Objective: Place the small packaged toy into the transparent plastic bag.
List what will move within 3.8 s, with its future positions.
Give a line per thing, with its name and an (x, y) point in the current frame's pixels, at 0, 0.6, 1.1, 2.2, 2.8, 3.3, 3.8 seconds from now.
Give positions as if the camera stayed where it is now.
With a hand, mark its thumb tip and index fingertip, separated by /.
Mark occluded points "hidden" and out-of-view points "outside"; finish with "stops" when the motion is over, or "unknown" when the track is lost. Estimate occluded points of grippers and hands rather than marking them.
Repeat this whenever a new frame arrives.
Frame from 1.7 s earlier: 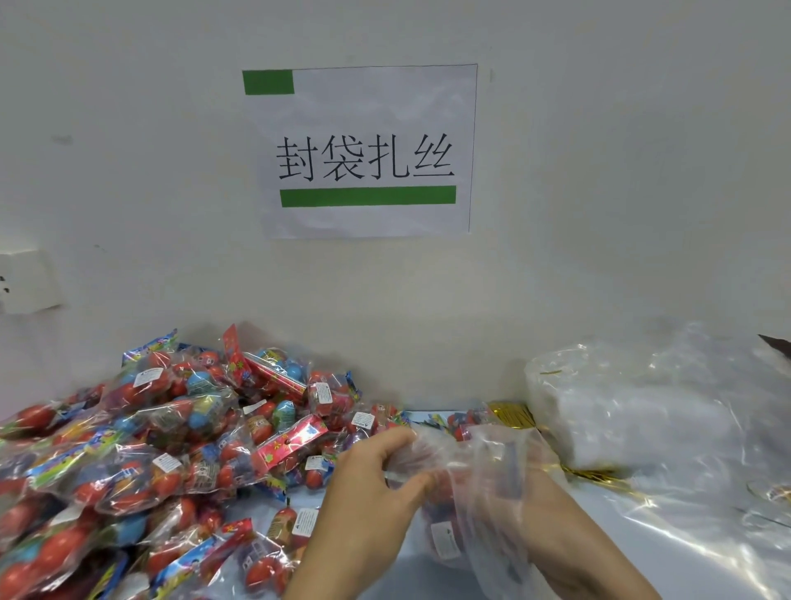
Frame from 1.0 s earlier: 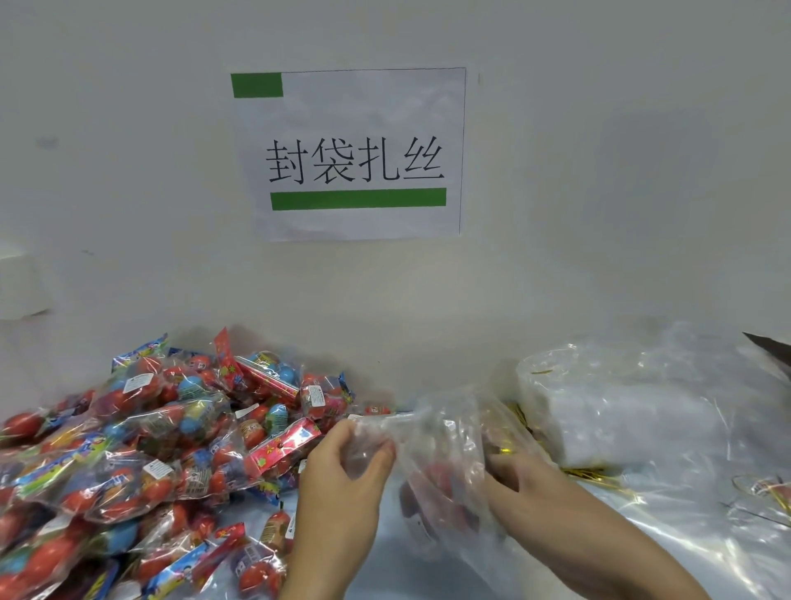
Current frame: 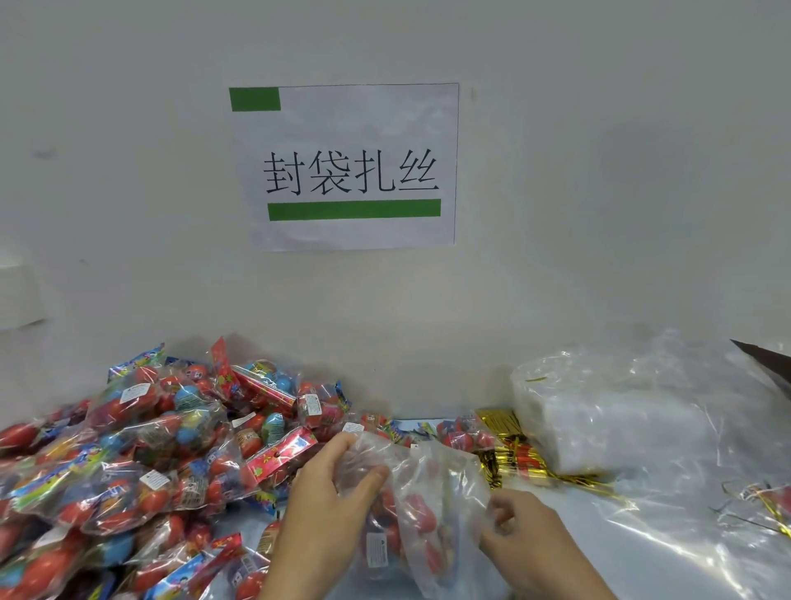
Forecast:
transparent plastic bag: (420, 520) (433, 479) (421, 501) (443, 523) (461, 548) (456, 547) (442, 545)
packet of red and blue toy eggs: (402, 532) (425, 507) (414, 542) (430, 556) (443, 582) (423, 567) (432, 580)
left hand: (390, 469)/(385, 455) (359, 412)/(347, 404) (344, 418)/(349, 433) (400, 432)/(398, 430) (467, 434)/(455, 463) (425, 429)/(423, 432) (378, 486)/(383, 497)
right hand: (465, 517)/(476, 525) (474, 459)/(469, 461) (490, 438)/(481, 446) (510, 458)/(503, 440) (457, 511)/(413, 532) (427, 519)/(404, 505) (419, 537)/(430, 541)

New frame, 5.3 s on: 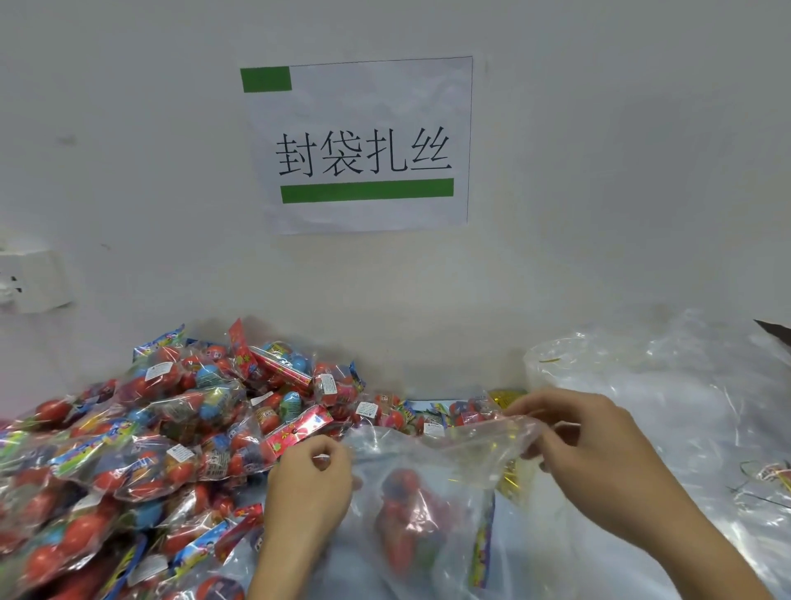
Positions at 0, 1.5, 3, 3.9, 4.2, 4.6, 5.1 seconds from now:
transparent plastic bag: (426, 513) (503, 489) stops
packet of red and blue toy eggs: (418, 526) (475, 509) stops
packet of mostly red toy eggs: hidden (376, 340) (573, 397) (534, 400) (556, 388) (568, 390) (529, 403)
packet of blue, purple and red toy eggs: hidden (376, 412) (389, 403) (393, 399) (405, 374) (472, 390) (485, 401)
left hand: (337, 447)/(357, 466) (379, 339)/(374, 342) (403, 415)/(373, 370) (389, 378)/(374, 391) (395, 364)/(409, 361) (464, 373)/(483, 370) unknown
right hand: (526, 420)/(503, 424) (542, 422)/(516, 377) (560, 377)/(571, 373) (534, 422)/(558, 411) (554, 393)/(573, 396) (542, 387)/(564, 380) (488, 400)/(492, 397)

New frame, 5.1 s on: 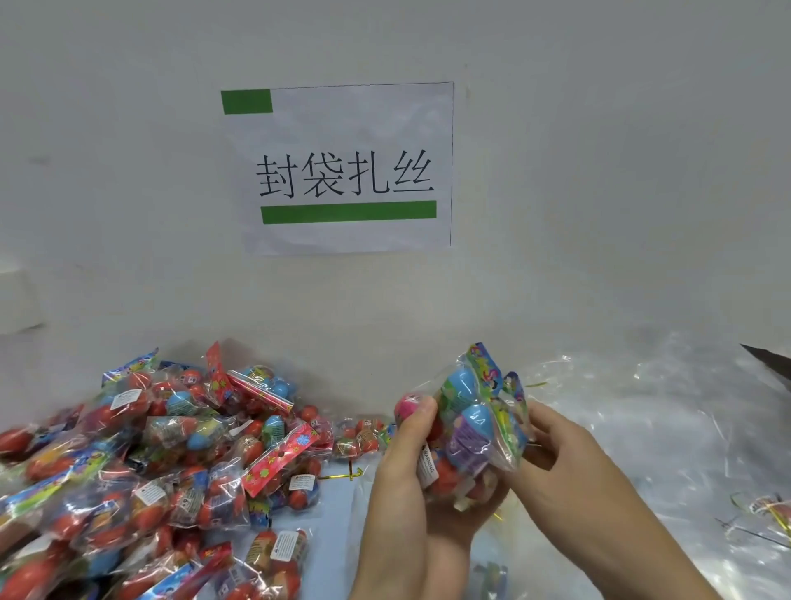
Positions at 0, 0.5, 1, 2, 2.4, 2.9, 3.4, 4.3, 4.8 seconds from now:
packet of mostly red toy eggs: (507, 439) (496, 468) (514, 432) (475, 455) (445, 481) (445, 470) (466, 463) (460, 465) (459, 461)
packet of blue, purple and red toy eggs: (460, 438) (474, 449) (454, 428) (460, 440) (450, 456) (442, 453) (463, 443) (454, 450) (454, 442)
right hand: (464, 436)/(469, 432) (506, 432)/(500, 410) (530, 400)/(523, 393) (514, 416)/(504, 432) (493, 424)/(487, 432) (480, 420)/(481, 414) (494, 404)/(511, 434) (474, 414)/(445, 395) (439, 460)/(428, 426)

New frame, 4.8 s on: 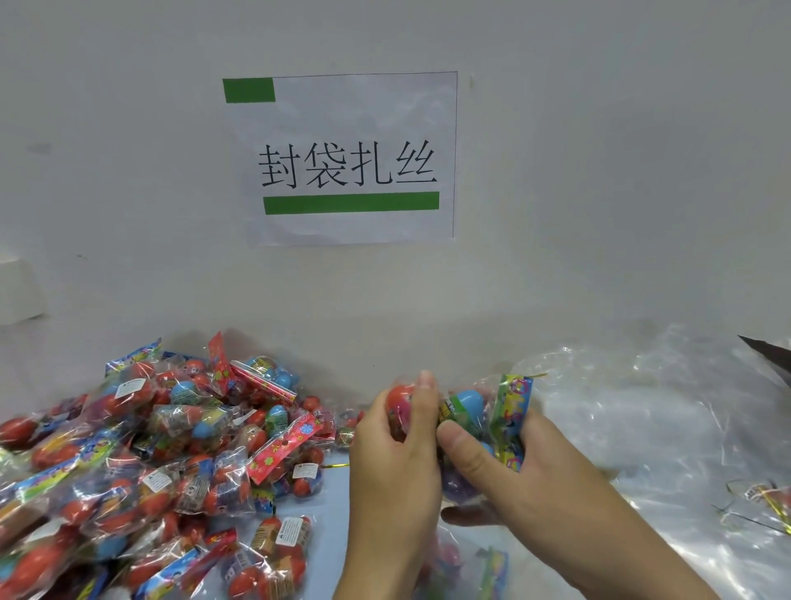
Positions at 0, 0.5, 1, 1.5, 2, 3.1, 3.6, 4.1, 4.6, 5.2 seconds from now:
transparent plastic bag: (472, 567) (472, 567) (440, 530) (489, 547) (471, 553) (441, 542) (419, 548) (470, 563) (461, 528) (485, 533)
packet of red and blue toy eggs: (455, 569) (455, 569) (455, 569) hidden hidden (440, 561) (419, 571) (433, 575) (442, 579) (473, 577)
packet of mostly red toy eggs: (465, 445) (552, 429) (572, 436) (570, 480) (535, 521) (462, 454) (448, 469) (448, 490) (448, 511) (461, 513)
packet of blue, purple and red toy eggs: (460, 427) (556, 407) (575, 415) (576, 458) (535, 498) (464, 438) (448, 453) (446, 474) (445, 496) (454, 497)
left hand: (435, 374)/(450, 400) (437, 444)/(445, 423) (383, 466)/(390, 478) (504, 467)/(481, 437) (455, 443)/(456, 431) (455, 418)/(444, 406) (436, 423)/(451, 430) (493, 447)/(507, 457) (382, 413)/(382, 415) (475, 461)/(486, 422)
right hand: (446, 444)/(433, 413) (540, 396)/(530, 386) (567, 409)/(545, 396) (554, 444)/(555, 428) (511, 493)/(505, 458) (442, 445)/(456, 472) (396, 459)/(395, 467) (443, 470)/(428, 468) (446, 467)/(442, 487) (452, 475)/(463, 487)

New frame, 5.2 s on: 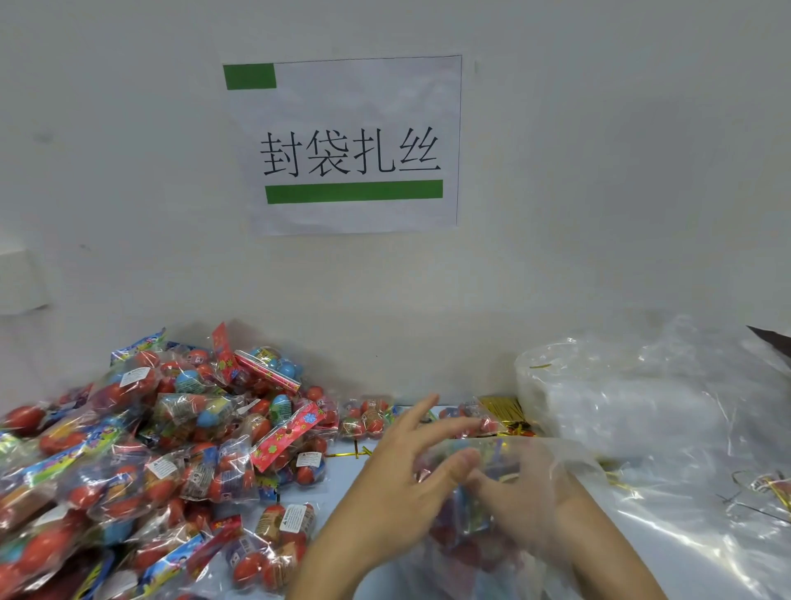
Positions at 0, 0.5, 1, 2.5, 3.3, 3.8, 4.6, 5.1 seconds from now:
transparent plastic bag: (488, 520) (481, 517) (450, 485) (392, 576) (396, 580) outside outside outside
packet of red and blue toy eggs: (476, 563) (482, 567) (455, 529) outside outside outside outside outside
packet of mostly red toy eggs: (463, 501) (453, 501) (411, 494) (370, 598) outside outside outside outside
packet of blue, purple and red toy eggs: (457, 485) (446, 486) (393, 477) (337, 594) outside outside outside outside
left hand: (478, 449)/(490, 410) (460, 418)/(466, 424) (381, 396)/(389, 402) (295, 553)/(328, 518) (296, 565)/(336, 565) outside/(351, 541) outside/(378, 585) outside/(370, 561)
right hand: (455, 464)/(466, 475) (459, 455)/(472, 505) (557, 412)/(532, 413) (484, 568)/(466, 590) (495, 563)/(476, 576) outside/(429, 557) outside/(428, 578) outside/(418, 594)

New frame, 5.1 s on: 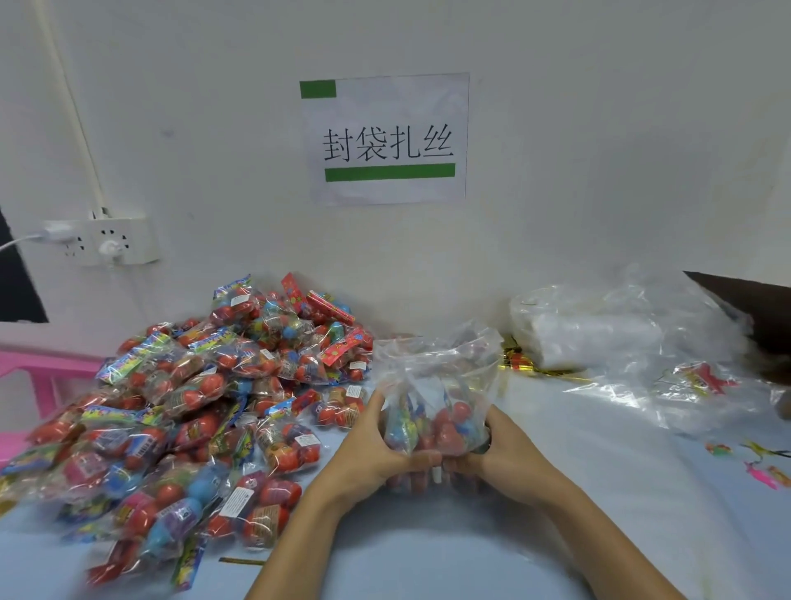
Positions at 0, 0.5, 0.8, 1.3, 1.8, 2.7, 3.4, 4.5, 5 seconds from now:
transparent plastic bag: (435, 411) (433, 410) (432, 408) (431, 404) (445, 391) (438, 403) (439, 404) (441, 400) (428, 406)
packet of red and blue toy eggs: (457, 430) (458, 431) (457, 429) (457, 429) (464, 415) hidden hidden hidden hidden
packet of mostly red toy eggs: (421, 428) (420, 431) (418, 430) (417, 427) (430, 410) hidden hidden hidden hidden
packet of blue, purple and red toy eggs: (400, 423) (395, 425) (392, 421) (396, 418) (410, 401) hidden hidden hidden hidden
left hand: (444, 460)/(414, 384) (420, 481)/(402, 385) (407, 459)/(402, 396) (401, 411)/(397, 377) (387, 390)/(383, 366) (417, 386)/(423, 382) (417, 397)/(425, 382) (415, 407)/(426, 397) (404, 388)/(396, 405)
right hand: (435, 461)/(442, 408) (438, 462)/(445, 409) (453, 457)/(453, 404) (457, 438)/(455, 384) (456, 417)/(470, 359) (469, 375)/(464, 389) (459, 388)/(464, 409) (461, 398)/(454, 391) (449, 396)/(446, 392)

